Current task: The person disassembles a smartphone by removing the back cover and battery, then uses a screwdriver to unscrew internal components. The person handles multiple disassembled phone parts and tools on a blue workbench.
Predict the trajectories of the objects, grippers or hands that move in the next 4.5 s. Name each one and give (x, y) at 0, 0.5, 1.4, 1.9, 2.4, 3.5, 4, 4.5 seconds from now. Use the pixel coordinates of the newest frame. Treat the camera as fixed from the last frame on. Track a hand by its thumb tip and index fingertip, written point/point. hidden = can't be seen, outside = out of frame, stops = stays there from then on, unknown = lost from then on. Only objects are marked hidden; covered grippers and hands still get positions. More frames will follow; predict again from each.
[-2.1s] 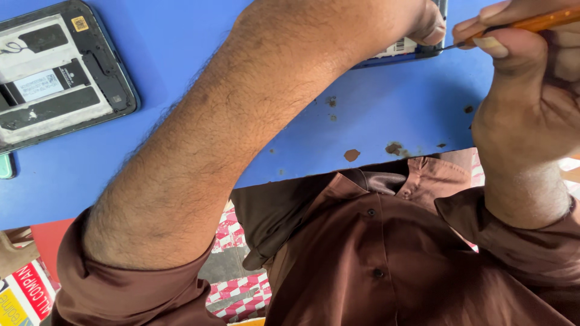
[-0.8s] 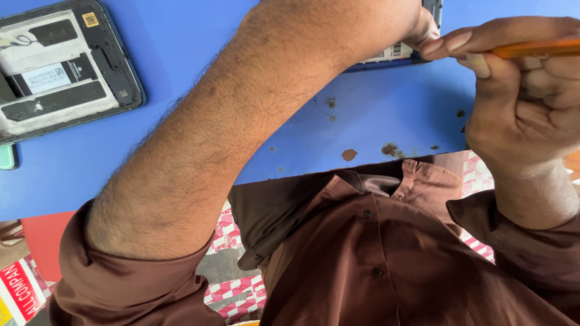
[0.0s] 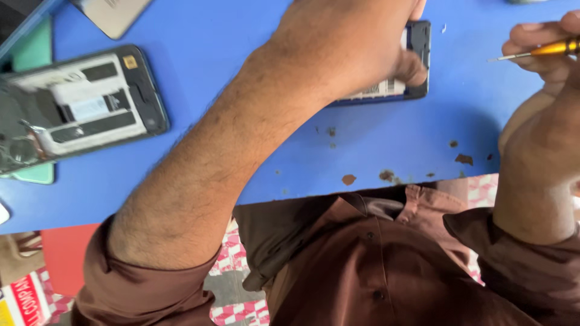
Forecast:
opened dark blue smartphone with white barcode label: (349, 69) (372, 39) (372, 32) (370, 28) (394, 36) (501, 6) (495, 5) (495, 7)
orange precision screwdriver: (564, 46) outside outside outside outside outside outside outside
left hand: (426, 78)/(400, 30) (411, 83)/outside (412, 72)/outside (417, 69)/outside (418, 97)/outside (514, 83)/outside (524, 86)/outside (523, 85)/outside
right hand: (576, 55)/(542, 42) outside/(567, 16) outside outside outside outside outside outside

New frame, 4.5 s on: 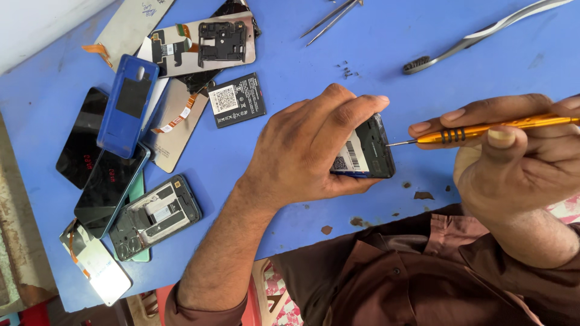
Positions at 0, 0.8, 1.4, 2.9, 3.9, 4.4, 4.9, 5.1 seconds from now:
opened dark blue smartphone with white barcode label: (340, 152) (337, 148) (337, 149) (330, 143) (331, 123) (322, 115) (314, 117) (314, 117)
orange precision screwdriver: (489, 129) (484, 119) (472, 108) (476, 87) (398, 83) (387, 99) (392, 96) (385, 93)
left hand: (394, 180)/(380, 100) (384, 183)/(380, 98) (380, 183)/(382, 96) (381, 140)/(369, 106) (343, 117)/(331, 69) (336, 111)/(320, 88) (330, 103)/(314, 86) (332, 105)/(317, 82)
right hand: (514, 129)/(476, 117) (507, 114)/(468, 108) (491, 92)/(463, 95) (497, 77)/(489, 62) (371, 103)/(368, 64) (358, 115)/(359, 73) (359, 108)/(364, 68) (359, 114)/(366, 68)

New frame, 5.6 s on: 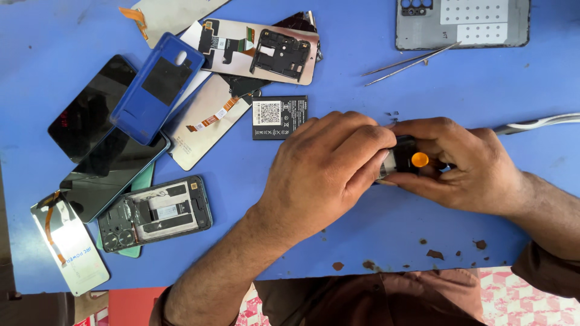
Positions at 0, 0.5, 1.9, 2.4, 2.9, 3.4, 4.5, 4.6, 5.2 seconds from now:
opened dark blue smartphone with white barcode label: (353, 170) (351, 158) (345, 151) (344, 148) (341, 146) (341, 140) (338, 145) stops
orange precision screwdriver: (422, 161) (417, 168) (422, 148) (421, 135) (430, 136) (429, 134) (421, 135) (419, 136) (414, 135)
left hand: (388, 154)/(385, 139) (391, 153)/(386, 147) (402, 165)/(383, 142) (397, 163)/(379, 138) (392, 156)/(378, 138) (396, 149)/(393, 134) (402, 152)/(385, 143) (402, 151)/(385, 143) (390, 159)/(384, 130)
right hand: (395, 182)/(406, 129) (392, 172)/(409, 123) (403, 182)/(393, 142) (406, 155)/(392, 150) (404, 153)/(405, 148) (405, 151)/(403, 146) (399, 153)/(393, 148) (397, 152)/(391, 147) (392, 144)/(383, 146)

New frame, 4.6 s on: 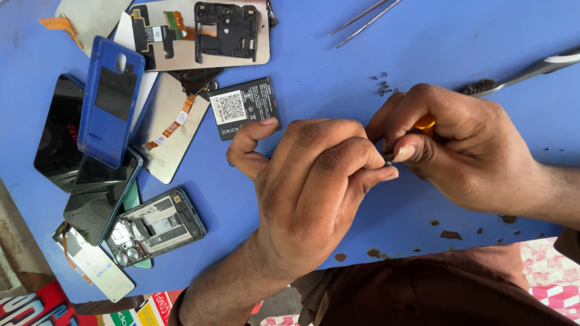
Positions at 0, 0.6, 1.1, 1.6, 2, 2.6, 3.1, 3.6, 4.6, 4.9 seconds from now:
opened dark blue smartphone with white barcode label: (315, 158) (311, 157) (311, 161) (314, 163) (314, 165) (314, 163) (312, 164) (299, 159) (299, 151) (299, 151)
orange precision screwdriver: (425, 126) (419, 122) (426, 122) (433, 116) (431, 123) (426, 128) (441, 148) (420, 154) (415, 163) (415, 151)
left hand: (399, 162)/(371, 160) (385, 171)/(367, 144) (377, 176)/(349, 137) (359, 154)/(353, 137) (353, 150)/(352, 152) (359, 154)/(350, 153) (355, 157)/(348, 161) (343, 144)/(335, 149) (336, 143)/(329, 142) (337, 141)/(331, 145)
right hand: (396, 154)/(389, 143) (389, 141)/(379, 139) (393, 146)/(384, 132) (393, 133)/(389, 126) (396, 144)/(387, 133) (391, 154)/(378, 136) (383, 168)/(396, 131) (371, 153)/(394, 138) (380, 139)/(392, 130) (377, 145)/(393, 120)

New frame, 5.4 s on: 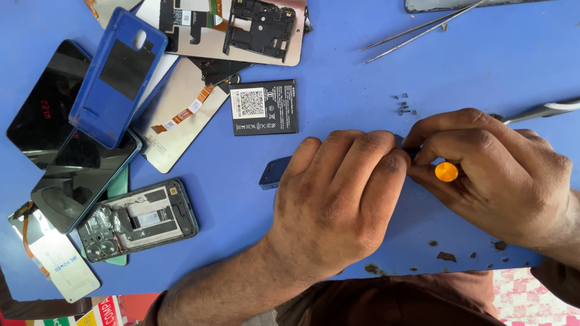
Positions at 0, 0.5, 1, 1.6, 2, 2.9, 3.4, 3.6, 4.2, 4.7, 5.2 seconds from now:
opened dark blue smartphone with white barcode label: (339, 159) (339, 162) (340, 158) (339, 157) (335, 157) (334, 158) (332, 156) (332, 155) (335, 158) (378, 158) (415, 173)
orange precision screwdriver: (446, 172) (467, 159) (472, 168) (479, 165) (469, 161) (476, 169) (461, 164) (460, 163) (455, 165) (493, 174) (502, 193)
left hand: (394, 152)/(388, 158) (395, 152)/(390, 149) (395, 149)/(388, 148) (393, 138)/(385, 143) (388, 139)/(382, 141) (380, 138)/(379, 145) (386, 136)/(379, 141) (386, 139)/(378, 142) (395, 143)/(384, 142) (434, 169)/(430, 170) (401, 180)/(414, 200)
right hand: (404, 158)/(433, 149) (405, 163)/(441, 139) (411, 160)/(439, 137) (408, 154)/(434, 134) (405, 156)/(428, 137) (405, 149)/(433, 133) (397, 155)/(428, 138) (395, 154)/(430, 135) (392, 163)/(435, 134) (431, 164)/(441, 133) (444, 165)/(448, 148)

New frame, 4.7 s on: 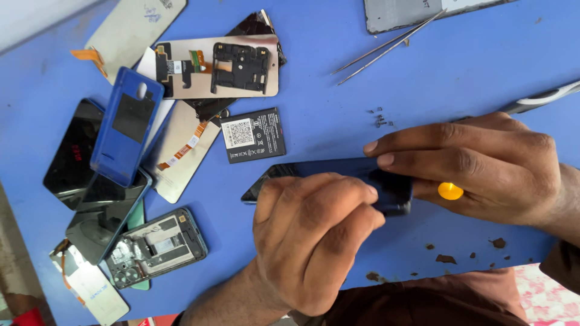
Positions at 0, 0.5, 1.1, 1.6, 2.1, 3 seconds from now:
opened dark blue smartphone with white barcode label: (331, 186) (371, 196) (376, 198) (367, 208) (352, 222) (352, 231)
orange precision screwdriver: (449, 190) (462, 208) (467, 205) (537, 148) (533, 101) (504, 171)
left hand: (376, 197)/(370, 199) (356, 205)/(361, 228) (360, 199)/(338, 197) (340, 180)/(331, 168) (352, 186)/(339, 167) (362, 194)/(366, 173)
right hand: (393, 181)/(393, 153) (407, 181)/(404, 166) (415, 214)/(430, 155) (501, 151)/(440, 106) (559, 79)/(521, 122) outside/(455, 177)

